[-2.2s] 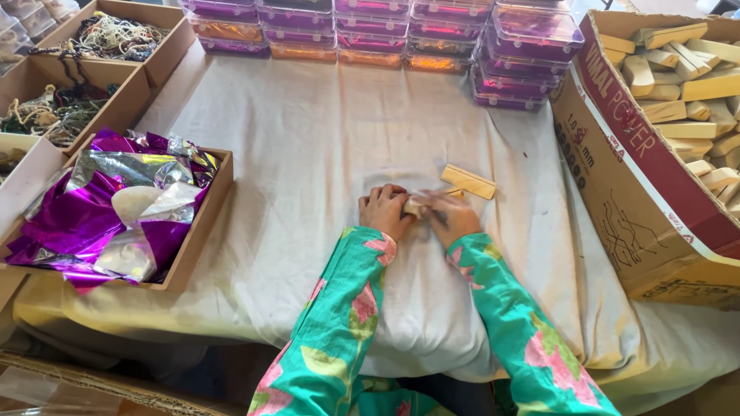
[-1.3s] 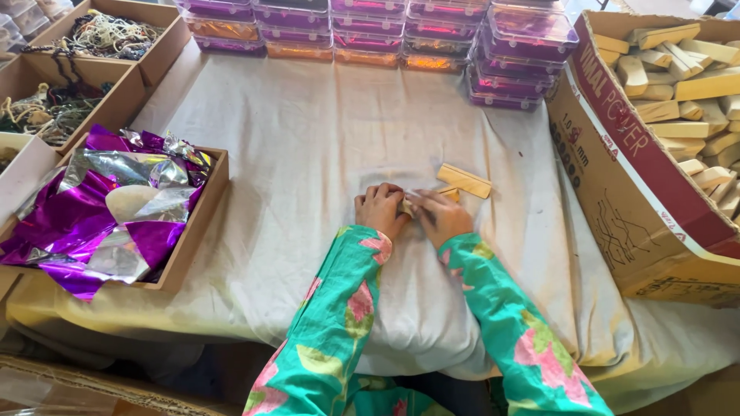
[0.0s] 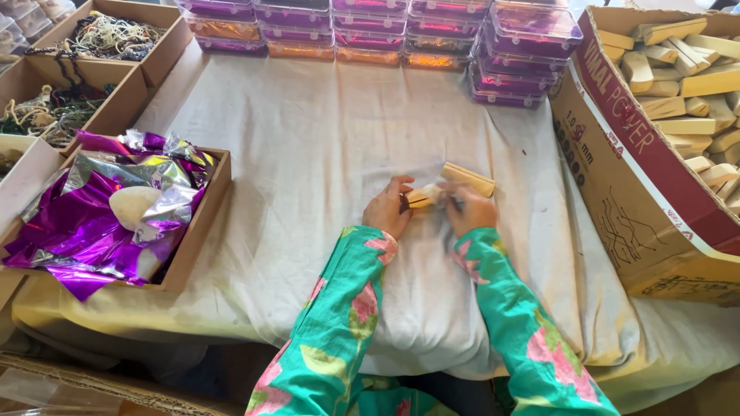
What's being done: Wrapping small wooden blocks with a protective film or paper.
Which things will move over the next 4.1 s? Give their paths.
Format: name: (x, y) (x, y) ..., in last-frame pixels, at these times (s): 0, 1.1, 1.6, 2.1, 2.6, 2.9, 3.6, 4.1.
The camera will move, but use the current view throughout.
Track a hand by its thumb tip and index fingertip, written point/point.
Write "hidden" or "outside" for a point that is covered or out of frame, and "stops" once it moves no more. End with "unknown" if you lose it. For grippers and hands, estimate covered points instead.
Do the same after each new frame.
small off-white cloth: (434, 192) (415, 207) (417, 203) (415, 203) (416, 203) (449, 191) (413, 204) (415, 209)
left hand: (411, 211)/(409, 183) (409, 213)/(411, 163) (414, 217)/(413, 191) (412, 215)/(412, 194) (409, 210)/(413, 192) (413, 210)/(413, 193) (413, 214)/(412, 183) (410, 215)/(407, 177)
right hand: (444, 197)/(439, 185) (428, 210)/(419, 197) (429, 213)/(420, 201) (422, 211)/(417, 197) (429, 210)/(421, 195) (452, 198)/(448, 185) (426, 216)/(414, 202) (430, 215)/(418, 201)

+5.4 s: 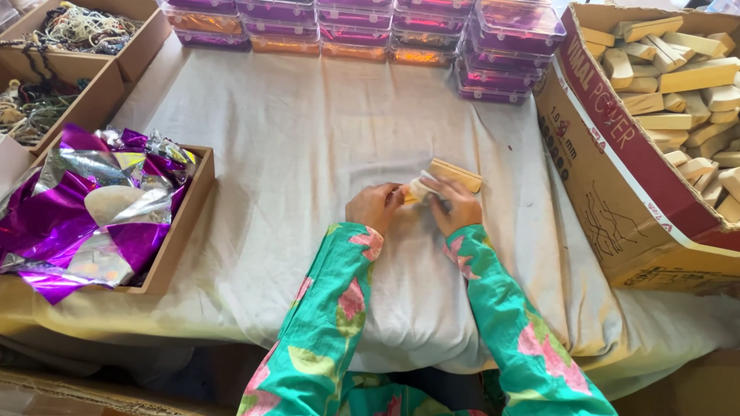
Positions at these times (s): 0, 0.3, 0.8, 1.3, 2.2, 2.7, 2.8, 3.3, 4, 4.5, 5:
small wooden block: (412, 194) (412, 205) (414, 197) (421, 197) (423, 191) (417, 193) (419, 190) (402, 174) (404, 188) (406, 192) (420, 190)
small wooden block: (456, 176) (456, 176) (456, 176) (456, 176) (456, 176) (456, 176) (456, 176) (456, 176) (425, 174) (419, 184) (427, 182)
small off-white cloth: (423, 186) (418, 193) (430, 185) (440, 185) (412, 193) (418, 189) (437, 185) (512, 176) (504, 178) stops
left hand: (406, 194)/(399, 178) (405, 196)/(399, 194) (405, 211)/(399, 193) (409, 213)/(405, 192) (402, 204)/(405, 184) (407, 208)/(406, 183) (402, 204)/(404, 185) (386, 170)/(384, 160) (387, 173)/(387, 164) (408, 187)/(398, 168) (412, 197)/(401, 161)
right hand: (430, 195)/(425, 179) (422, 201)/(418, 186) (436, 196)/(426, 183) (448, 194)/(437, 180) (427, 203)/(412, 186) (430, 200)/(418, 183) (442, 193)/(433, 177) (502, 183)/(515, 168) (433, 194)/(445, 178) (417, 207)/(421, 183) (424, 206)/(434, 170)

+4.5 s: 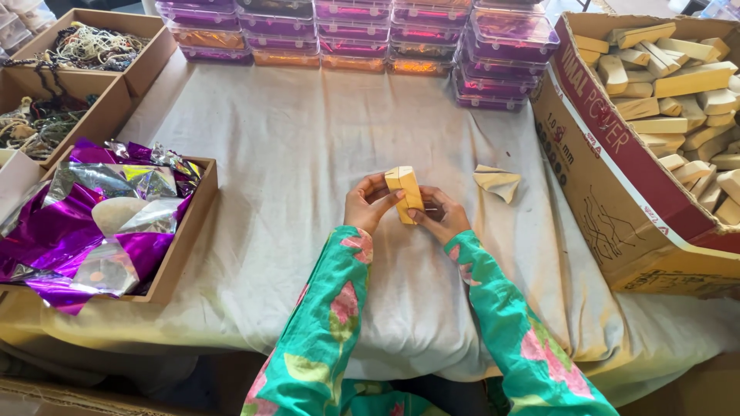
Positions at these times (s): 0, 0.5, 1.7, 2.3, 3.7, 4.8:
small wooden block: (400, 199) (413, 196) stops
left hand: (401, 193)/(391, 175) (405, 203)/(393, 168) (394, 213)/(391, 182) stops
right hand: (411, 213)/(414, 189) (418, 211)/(426, 177) (435, 212)/(436, 183) (434, 211)/(434, 184) (485, 178)/(498, 169) (436, 207)/(440, 178)

